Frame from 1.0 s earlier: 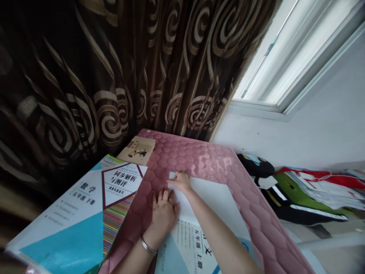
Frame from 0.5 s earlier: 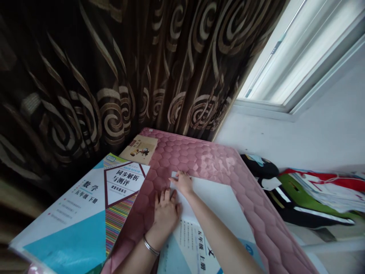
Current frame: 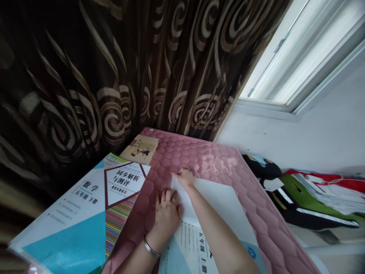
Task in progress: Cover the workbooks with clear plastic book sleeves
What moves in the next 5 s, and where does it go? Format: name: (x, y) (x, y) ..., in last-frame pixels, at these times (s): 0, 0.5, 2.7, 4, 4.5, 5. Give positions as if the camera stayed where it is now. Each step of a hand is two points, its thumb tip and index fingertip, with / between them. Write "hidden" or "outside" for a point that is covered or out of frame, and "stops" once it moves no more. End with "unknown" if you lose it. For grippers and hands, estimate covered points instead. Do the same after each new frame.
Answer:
tan and white Chinese workbook: (208, 225) (205, 226) (199, 240) (187, 230) stops
clear plastic book sleeve: (206, 196) (203, 198) (196, 212) (189, 204) (192, 206) (190, 203)
left hand: (179, 204)/(176, 192) (179, 204)/(176, 192) (164, 203)/(163, 191) (237, 230)/(229, 209) stops
right hand: (173, 173)/(178, 175) (172, 185)/(175, 183) outside (222, 192)/(226, 194) unknown

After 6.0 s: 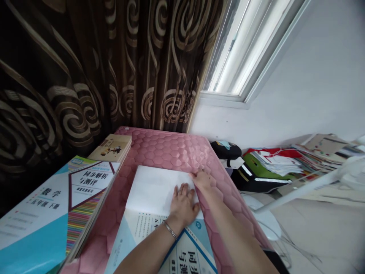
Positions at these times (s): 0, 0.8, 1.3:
left hand: (199, 204)/(193, 190) (151, 179)/(150, 169) (151, 178)/(150, 169)
right hand: (191, 173)/(193, 171) (187, 182)/(185, 175) (163, 178)/(165, 172)

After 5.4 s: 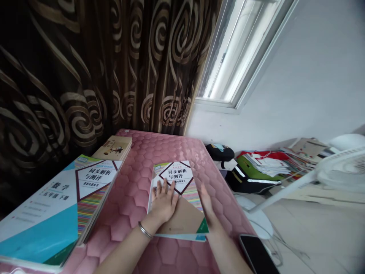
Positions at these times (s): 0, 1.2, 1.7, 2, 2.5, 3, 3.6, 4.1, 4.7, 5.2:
tan and white Chinese workbook: (178, 198) (171, 202) (171, 201) (169, 200) (169, 200) (171, 200) (169, 204) (170, 201) stops
clear plastic book sleeve: (178, 198) (171, 202) (171, 201) (169, 200) (169, 200) (171, 200) (169, 204) (170, 201) stops
left hand: (176, 194)/(174, 182) (148, 188)/(152, 183) (168, 201)/(167, 187) (169, 202)/(167, 187) (163, 206)/(159, 191) (162, 207)/(159, 191) (161, 175)/(158, 166) (161, 206)/(158, 190) (157, 212)/(155, 195) (168, 198)/(164, 185)
right hand: (191, 181)/(188, 179) (193, 202)/(186, 192) (192, 202)/(186, 194) (170, 221)/(172, 203) (171, 222)/(176, 204) (173, 183)/(177, 175) (174, 184)/(177, 176) unknown

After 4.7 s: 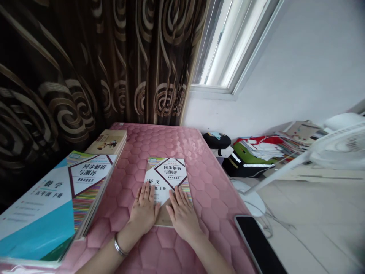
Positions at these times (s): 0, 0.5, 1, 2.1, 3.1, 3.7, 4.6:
tan and white Chinese workbook: (166, 190) (166, 190) (166, 191) (178, 164) (167, 201) (167, 202) (169, 205)
clear plastic book sleeve: (166, 190) (166, 190) (166, 191) (173, 165) (163, 201) (163, 202) (156, 157)
left hand: (155, 203)/(152, 186) (165, 189)/(161, 176) (156, 186)/(151, 174) (140, 178)/(141, 172) (133, 177)/(135, 175) (135, 177)/(136, 180) (140, 181)/(138, 176)
right hand: (166, 207)/(168, 191) (171, 207)/(173, 191) (171, 206)/(172, 192) (186, 162)/(188, 164) (181, 232)/(176, 219) (188, 227)/(184, 228) unknown

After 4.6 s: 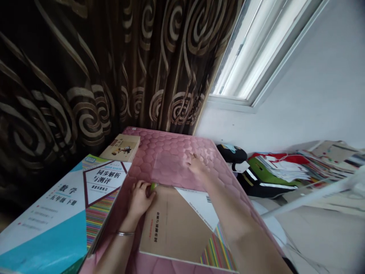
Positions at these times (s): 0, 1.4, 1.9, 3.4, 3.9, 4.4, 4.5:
tan and white Chinese workbook: (184, 225) (186, 220) (185, 229) (182, 239) (180, 233) stops
clear plastic book sleeve: (176, 170) (185, 177) (185, 177) (185, 177) (179, 175) (175, 179) (174, 181)
left hand: (152, 192)/(151, 186) (159, 249)/(166, 232) (161, 211)/(160, 218) (152, 199)/(153, 189) (154, 169)/(151, 168) (150, 183)/(152, 179) (148, 185)/(150, 180)

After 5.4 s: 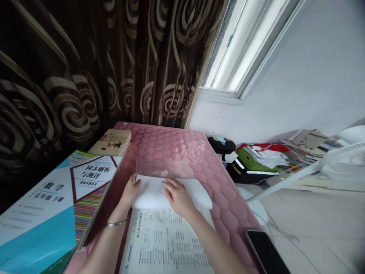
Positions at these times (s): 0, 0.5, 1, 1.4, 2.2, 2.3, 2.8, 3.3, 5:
right hand: (165, 190)/(161, 183) (193, 179)/(192, 178) (196, 178)/(197, 182) (195, 181)/(196, 183) (198, 183)/(197, 178) (200, 185)/(198, 181) (199, 188)/(195, 186) (198, 186)/(194, 183) (194, 181)/(197, 187)

